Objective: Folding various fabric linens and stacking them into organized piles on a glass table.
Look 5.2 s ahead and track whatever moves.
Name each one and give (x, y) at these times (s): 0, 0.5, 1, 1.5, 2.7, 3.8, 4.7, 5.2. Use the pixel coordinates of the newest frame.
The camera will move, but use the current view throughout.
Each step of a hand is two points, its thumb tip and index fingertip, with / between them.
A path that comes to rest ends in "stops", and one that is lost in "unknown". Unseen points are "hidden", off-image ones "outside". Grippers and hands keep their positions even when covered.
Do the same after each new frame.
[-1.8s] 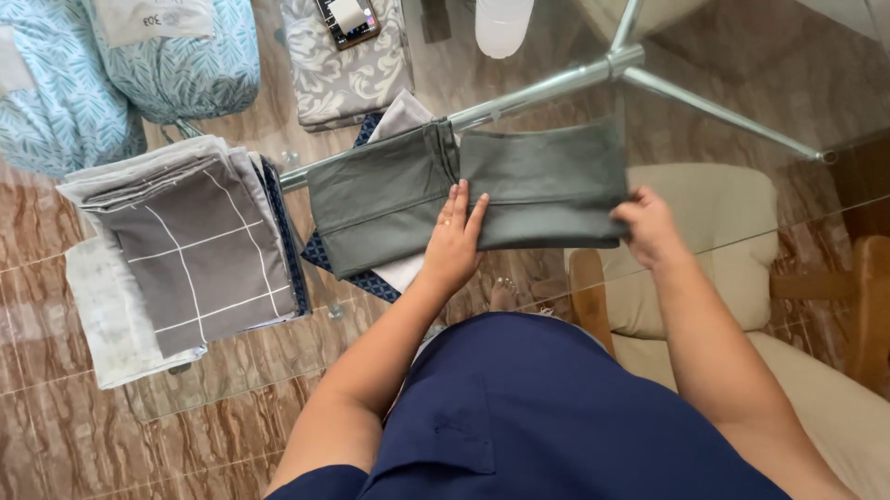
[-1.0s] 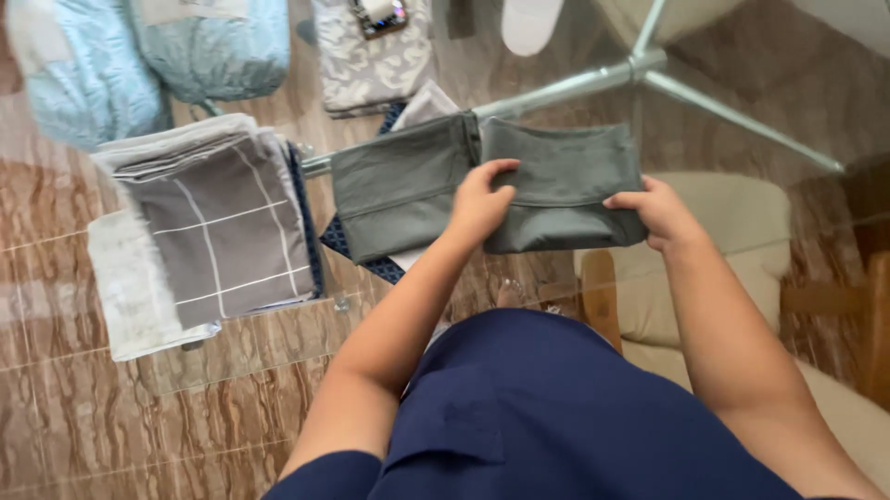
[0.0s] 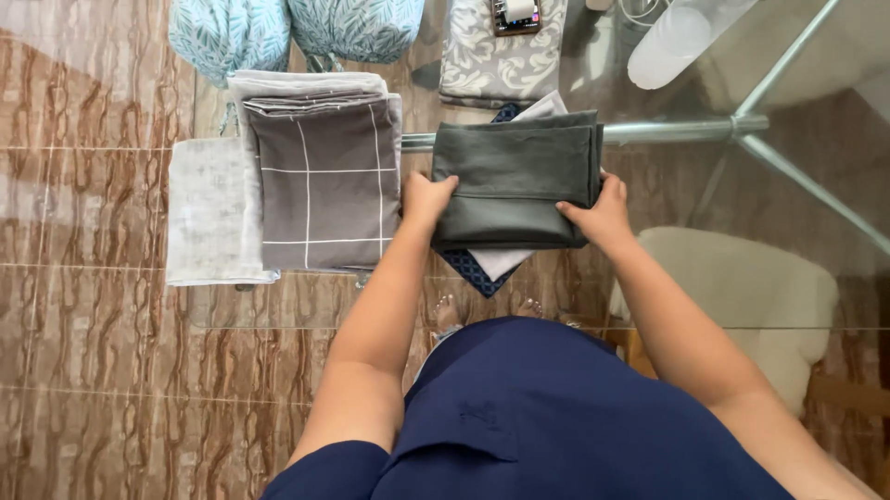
dark green folded cloth: (512, 187) (557, 157) (356, 136) (436, 138) (684, 246) (718, 233) stops
gray grid-patterned cloth: (323, 187) (323, 187) (323, 187) (323, 187) (323, 187) (340, 174) (170, 193) (199, 156)
left hand: (452, 177)/(428, 167) (534, 125)/(512, 103) (244, 213)/(211, 191) (342, 210)/(315, 193) (679, 249)/(684, 201) (306, 241)/(265, 239) (46, 192)/(42, 184) (29, 136)/(50, 133)
right hand: (563, 205)/(601, 174) (472, 265)/(468, 253) (414, 114)/(399, 89) (477, 86)/(466, 57) (700, 263)/(738, 236) (422, 225)/(426, 230) (347, 266)/(335, 235) (354, 215)/(360, 213)

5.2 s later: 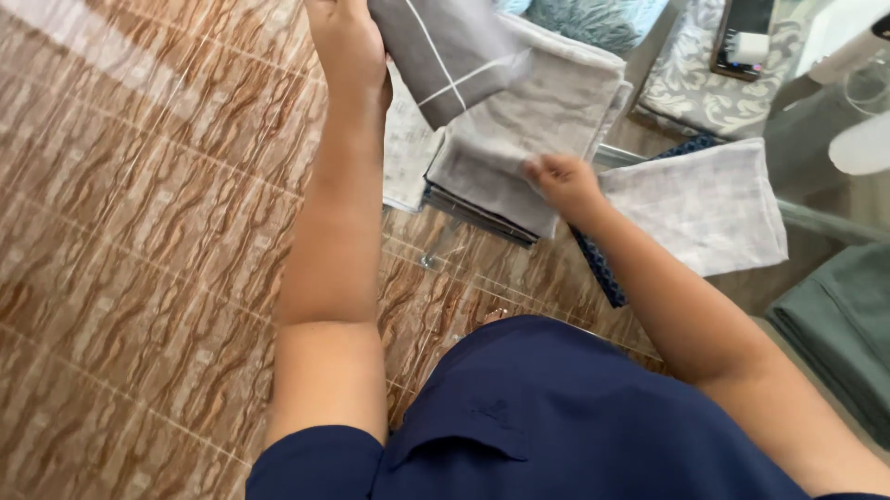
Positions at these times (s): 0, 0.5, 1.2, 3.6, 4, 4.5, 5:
gray grid-patterned cloth: (445, 56) (478, 69) (522, 88) stops
light gray mottled cloth: (528, 139) (778, 108) (707, 192) (608, 228) stops
pale lavender folded cloth: (695, 208) (695, 208) hidden (857, 149) (699, 201) (701, 214) (707, 207)
off-white textured folded cloth: (406, 156) (406, 156) (406, 156) (406, 156) (406, 156) (394, 131) outside
right hand: (529, 170)/(530, 173) outside (702, 230)/(696, 213) (865, 158)/(840, 163) (629, 233)/(629, 227) (634, 230)/(634, 228) (650, 237)/(658, 226)

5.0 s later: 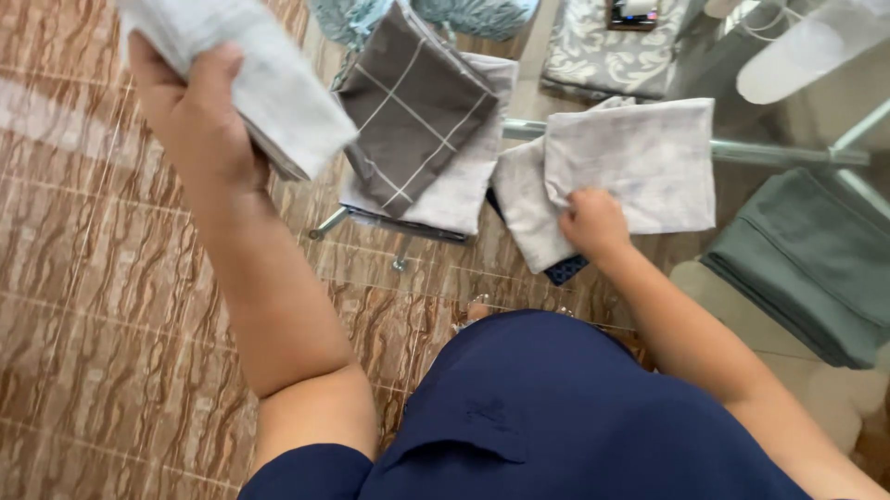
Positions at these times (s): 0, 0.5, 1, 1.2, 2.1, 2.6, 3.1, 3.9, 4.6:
light gray mottled cloth: (526, 206) (526, 206) (526, 206) (526, 206) (563, 174) (766, 193) outside hidden hidden
pale lavender folded cloth: (633, 167) (786, 141) (812, 195) (792, 183) (799, 199) (799, 199) (760, 183) (642, 117) (658, 124)
off-white textured folded cloth: (243, 76) (653, 98) (723, 194) (662, 209) (563, 174) (762, 193) outside (842, 252) (865, 263)
left hand: (225, 60)/(165, 13) (608, 21)/outside (663, 148)/(625, 114) (570, 194)/(560, 191) (533, 192)/(517, 183) (786, 145)/(795, 102) (722, 172)/(707, 163) (717, 179)/(715, 162) (810, 214)/(799, 197)
right hand: (568, 216)/(574, 204) outside (792, 158)/(741, 157) (759, 143)/(691, 146) (610, 167)/(632, 126) (859, 188)/(832, 177) outside (887, 247)/outside outside

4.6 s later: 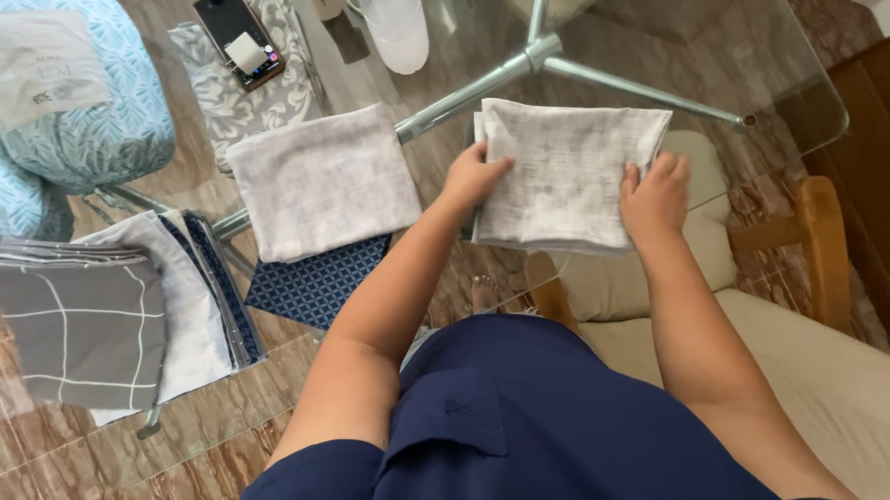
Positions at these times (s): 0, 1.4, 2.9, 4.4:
pale lavender folded cloth: (327, 181) (327, 181) (356, 193) (359, 192)
navy patterned folded cloth: (317, 282) (317, 282) outside (533, 190)
off-white textured folded cloth: (567, 176) (531, 188) (503, 249) (503, 249)
left hand: (508, 159)/(497, 145) (523, 228)/(513, 166) (123, 328)/(77, 295) (462, 203)/(445, 162)
right hand: (626, 167)/(657, 156) (556, 204)/(598, 158) (405, 192)/(400, 164) (610, 196)/(623, 151)

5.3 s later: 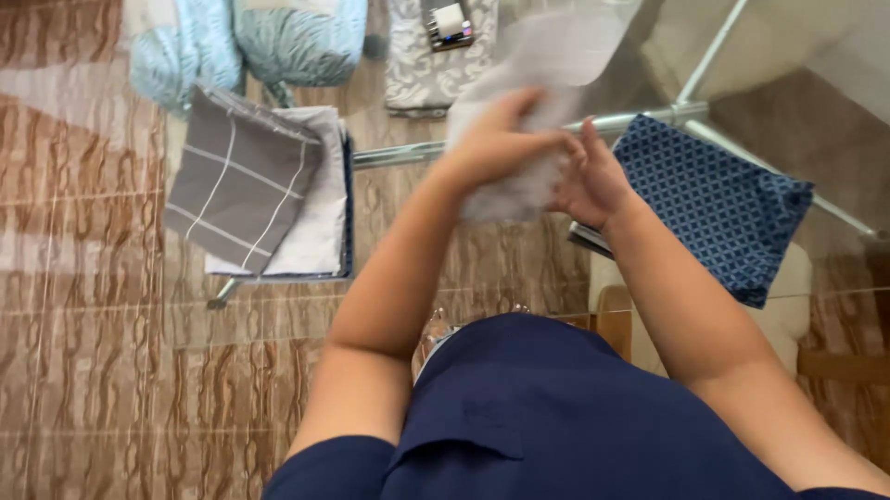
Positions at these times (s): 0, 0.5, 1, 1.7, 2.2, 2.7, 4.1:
pale lavender folded cloth: (521, 125) (618, 192) (654, 200) (759, 222) (749, 227) (735, 219) (704, 209)
pale lavender folded cloth bundle: (314, 215) (314, 215) (314, 215) (314, 215) (314, 215) (314, 215) (339, 189)
left hand: (559, 143)/(543, 101) (519, 142)/(526, 140) (732, 175)/(717, 157) (679, 180)/(668, 161) (675, 200)/(683, 172) (625, 199)/(635, 163) (299, 212)/(280, 212)
right hand: (589, 141)/(563, 128) (659, 153)/(592, 144) (716, 228)/(679, 205) (832, 258)/(825, 238) (790, 253)/(820, 217) (694, 219)/(738, 190) (527, 184)/(537, 169)

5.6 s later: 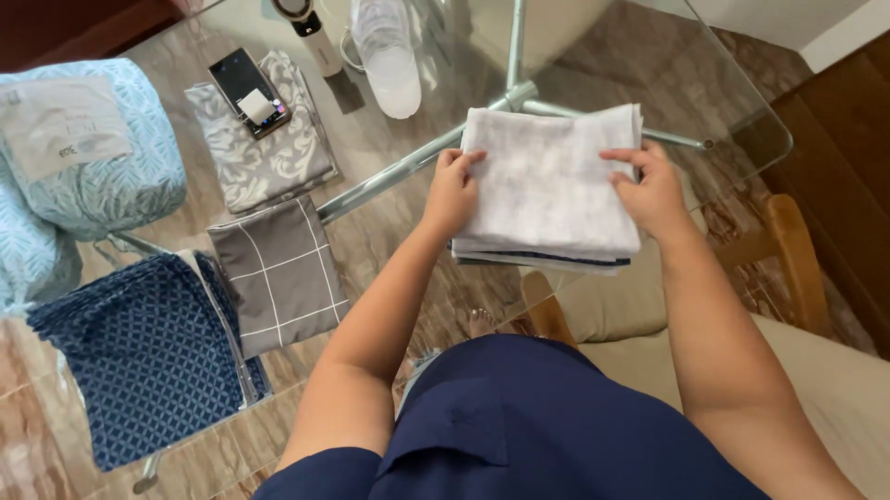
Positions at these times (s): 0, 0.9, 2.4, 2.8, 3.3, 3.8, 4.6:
pale lavender folded cloth bundle: (552, 181) (565, 188) (632, 120) stops
navy patterned folded cloth bundle: (146, 358) (146, 358) (161, 379) (132, 383) (344, 233) (536, 212) (592, 161)
left hand: (470, 184)/(483, 156) (564, 206)/(561, 153) (232, 436)/(211, 421) (180, 407)/(175, 393) (215, 400)/(196, 357) (411, 192)/(437, 184) (507, 126)/(498, 131)
right hand: (611, 182)/(605, 154) (582, 203)/(604, 156) (245, 369)/(255, 376) (254, 368)/(244, 393) (351, 257)/(318, 273) (666, 170)/(575, 164) (655, 172)/(691, 108)

